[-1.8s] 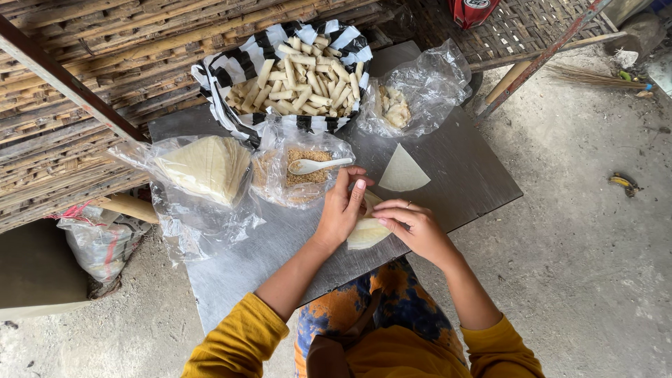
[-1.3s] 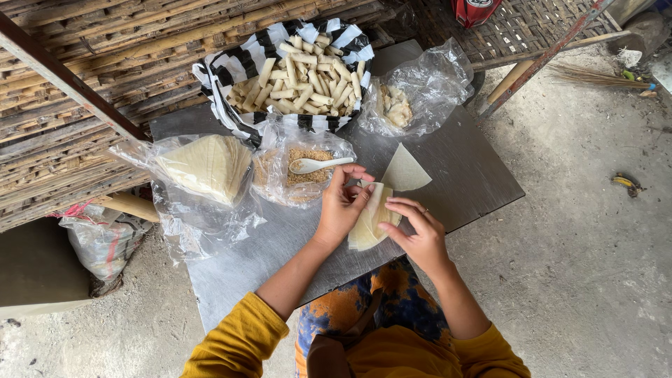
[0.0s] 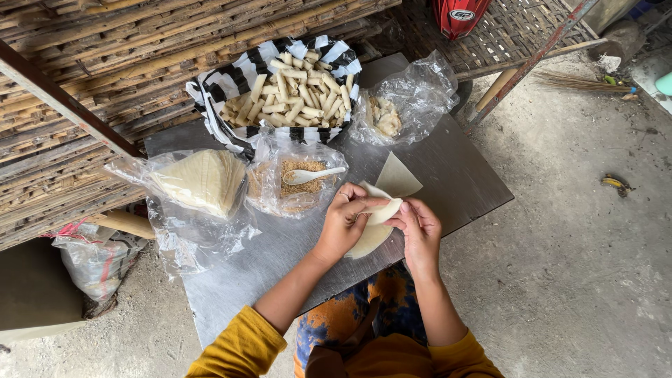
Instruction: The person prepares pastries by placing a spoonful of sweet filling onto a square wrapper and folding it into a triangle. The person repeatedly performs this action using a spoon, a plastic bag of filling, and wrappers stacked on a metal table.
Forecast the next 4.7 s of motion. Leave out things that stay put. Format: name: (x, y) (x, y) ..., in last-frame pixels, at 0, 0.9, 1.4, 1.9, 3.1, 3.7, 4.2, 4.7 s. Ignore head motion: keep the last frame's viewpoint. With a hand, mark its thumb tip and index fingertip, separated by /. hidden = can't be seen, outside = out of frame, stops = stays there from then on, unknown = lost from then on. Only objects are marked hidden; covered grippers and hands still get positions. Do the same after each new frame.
thin pale triangular wrapper: (382, 210) (413, 198) (361, 215) (400, 194) (403, 190) (410, 182) stops
thin pale triangular wrapper: hidden (386, 222) (353, 205) (340, 199) (351, 201) (360, 205) (375, 205) (377, 220)
left hand: (364, 214)/(384, 200) (366, 222)/(380, 213) (354, 201)/(354, 192) (337, 199)/(332, 189) (351, 205)/(347, 192) (353, 213)/(362, 200) (347, 210)/(355, 185) (377, 211)/(376, 201)
right hand: (407, 204)/(396, 199) (446, 189)/(443, 188) (372, 230)/(388, 206) (406, 186)/(410, 181) (402, 181)/(423, 161) (391, 196)/(382, 187) (399, 202)/(411, 178) (384, 217)/(388, 197)

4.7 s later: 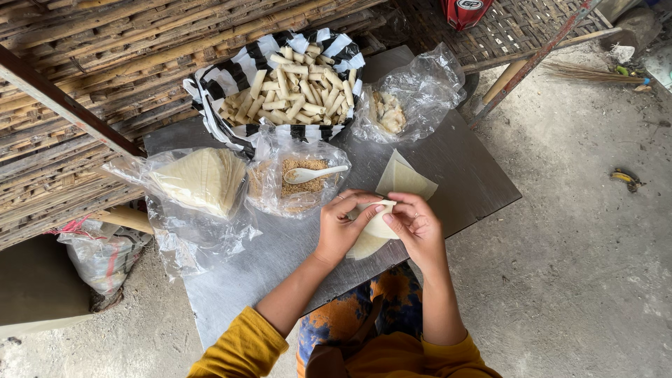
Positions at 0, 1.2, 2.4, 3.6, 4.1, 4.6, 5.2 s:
thin pale triangular wrapper: (379, 218) (393, 203) (407, 197) (402, 191) stops
thin pale triangular wrapper: hidden (369, 211) (359, 202) (388, 208) (389, 212) (373, 194) (340, 187)
thin pale triangular wrapper: (365, 243) (365, 243) (365, 243) (365, 243) (365, 243) (365, 243) (359, 220)
left hand: (379, 209)/(378, 199) (354, 198)/(344, 197) (356, 193)/(347, 191) (377, 205)/(364, 183) (376, 208)/(384, 202) (366, 196)/(363, 180) (336, 190)/(323, 181)
right hand: (387, 216)/(391, 195) (413, 200)/(409, 198) (410, 183)/(417, 159) (400, 199)/(399, 195) (405, 207)/(399, 202) (404, 201)/(398, 189) (366, 243)/(364, 234)

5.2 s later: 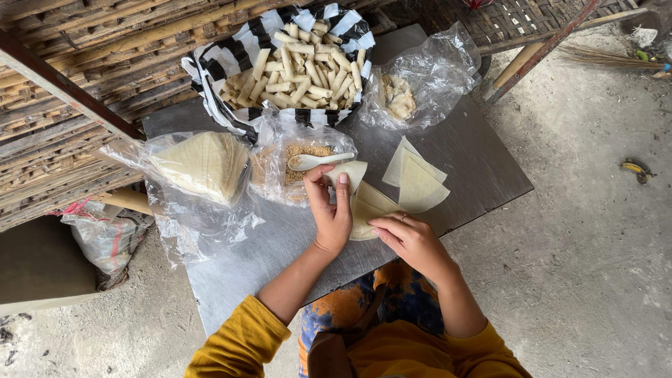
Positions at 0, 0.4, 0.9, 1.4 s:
thin pale triangular wrapper: (349, 175) (353, 177) (353, 174) (396, 207)
thin pale triangular wrapper: (371, 213) (371, 219) (379, 229) (379, 229)
left hand: (344, 179)/(332, 168) (348, 178)/(336, 169) (351, 177)/(335, 164) (393, 208)/(387, 185)
right hand: (374, 234)/(372, 224) (381, 225)/(381, 222) (412, 196)/(415, 188) (404, 199)/(407, 181)

